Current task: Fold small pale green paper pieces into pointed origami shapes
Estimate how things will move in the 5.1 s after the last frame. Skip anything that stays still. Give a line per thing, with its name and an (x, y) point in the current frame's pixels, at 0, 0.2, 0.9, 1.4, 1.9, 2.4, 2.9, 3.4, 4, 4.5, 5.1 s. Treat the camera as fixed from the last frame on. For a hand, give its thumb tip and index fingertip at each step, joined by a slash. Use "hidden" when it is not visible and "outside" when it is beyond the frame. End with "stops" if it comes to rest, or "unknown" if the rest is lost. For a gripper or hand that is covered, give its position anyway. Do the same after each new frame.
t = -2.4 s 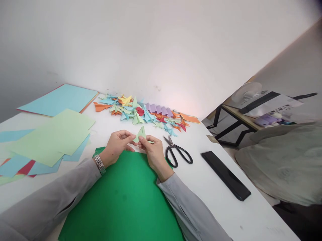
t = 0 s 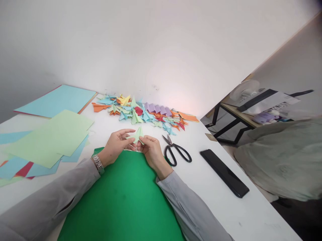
pale green origami piece: (137, 135) (139, 135) (140, 134) (140, 135) (141, 135) (142, 134) (141, 135) (141, 134) (139, 135) (142, 143) (143, 143)
left hand: (138, 140)/(136, 132) (138, 139)/(138, 133) (140, 142)/(137, 141) (138, 142)/(128, 135) (135, 137)/(131, 131) (132, 135)/(132, 129) (136, 134)/(137, 140) (136, 133)/(137, 141) (139, 141)/(136, 147) (139, 141)/(133, 148) (140, 140)/(134, 148)
right hand: (139, 137)/(141, 143) (138, 138)/(140, 142) (139, 138)/(139, 141) (136, 138)/(138, 143) (137, 136)/(139, 141) (138, 136)/(140, 140) (138, 137)/(139, 140) (138, 136)/(140, 141) (141, 134)/(140, 142) (135, 138)/(134, 151) (136, 138)/(134, 151)

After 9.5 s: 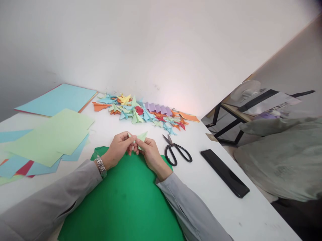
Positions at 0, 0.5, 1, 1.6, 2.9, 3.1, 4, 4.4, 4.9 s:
pale green origami piece: (140, 140) (140, 139) (140, 138) (140, 139) (137, 136) (137, 136) (135, 135) (137, 132) (139, 132)
right hand: (135, 138)/(134, 147) (134, 138)/(133, 148) (135, 139)/(134, 147) (134, 140)/(134, 147) (133, 140)/(136, 147) (133, 141)/(138, 149) (134, 138)/(135, 145) (141, 133)/(140, 140) (141, 134)/(141, 139)

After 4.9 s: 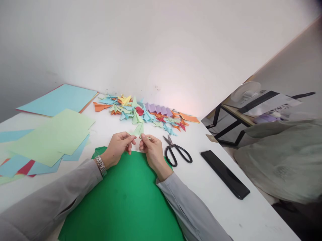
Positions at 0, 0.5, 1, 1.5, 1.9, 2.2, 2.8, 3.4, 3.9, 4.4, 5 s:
pale green origami piece: (139, 132) (140, 133) (138, 133) (139, 134) (140, 134) (139, 135) (139, 135) (136, 142) (137, 138) (137, 139) (132, 139)
left hand: (137, 136)/(134, 142) (137, 135)/(134, 142) (136, 134)/(133, 142) (137, 137)/(135, 136) (138, 137)/(136, 136) (137, 139)/(137, 132) (137, 137)/(137, 131) (138, 136)/(136, 137) (138, 138)/(134, 131) (136, 137)/(134, 132) (133, 133)/(132, 130)
right hand: (141, 134)/(141, 140) (138, 136)/(139, 142) (139, 136)/(139, 139) (138, 137)/(137, 138) (138, 139)/(138, 135) (139, 140)/(138, 134) (140, 138)/(141, 128) (138, 139)/(138, 136) (137, 138)/(139, 138) (140, 136)/(140, 131) (132, 143)/(134, 142)

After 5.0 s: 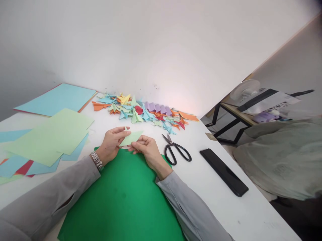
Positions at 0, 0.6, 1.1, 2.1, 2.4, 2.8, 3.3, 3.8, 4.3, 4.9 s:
pale green origami piece: (131, 138) (137, 134) (134, 132) (128, 124) (125, 121) (125, 122) (127, 121) (130, 123) stops
black-handled scissors: (173, 146) (173, 146) (173, 146) (173, 146) (173, 146) (173, 147) (151, 134) (146, 151) stops
left hand: (132, 132)/(131, 129) (137, 137)/(130, 142) (133, 130)/(128, 133) (131, 126)/(125, 130) (128, 124)/(122, 126) (126, 125)/(122, 124) (128, 125)/(125, 126) (131, 125)/(129, 129) stops
right hand: (131, 142)/(133, 141) (135, 137)/(137, 141) (130, 138)/(132, 148) (130, 139)/(133, 143) (149, 135)/(149, 134) (174, 150)/(176, 144) (147, 136)/(149, 131) (141, 145)/(138, 150) (140, 146)/(136, 148) (139, 146)/(136, 148)

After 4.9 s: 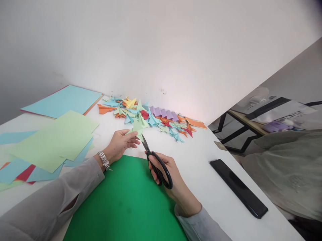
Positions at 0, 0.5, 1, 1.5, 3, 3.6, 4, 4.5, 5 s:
left hand: (139, 133)/(136, 136) (139, 132)/(136, 136) (139, 132)/(136, 136) (139, 133)/(136, 136) (138, 132)/(135, 136) (136, 131)/(133, 135) (136, 131)/(133, 134) (135, 131)/(131, 123) (138, 133)/(133, 121)
right hand: (148, 155)/(143, 156) (147, 156)/(144, 157) (148, 156)/(143, 157) (147, 157)/(143, 157) (146, 159)/(149, 166) (145, 160)/(148, 166) (145, 159)/(149, 166) (145, 159)/(144, 157) (147, 158)/(145, 155)

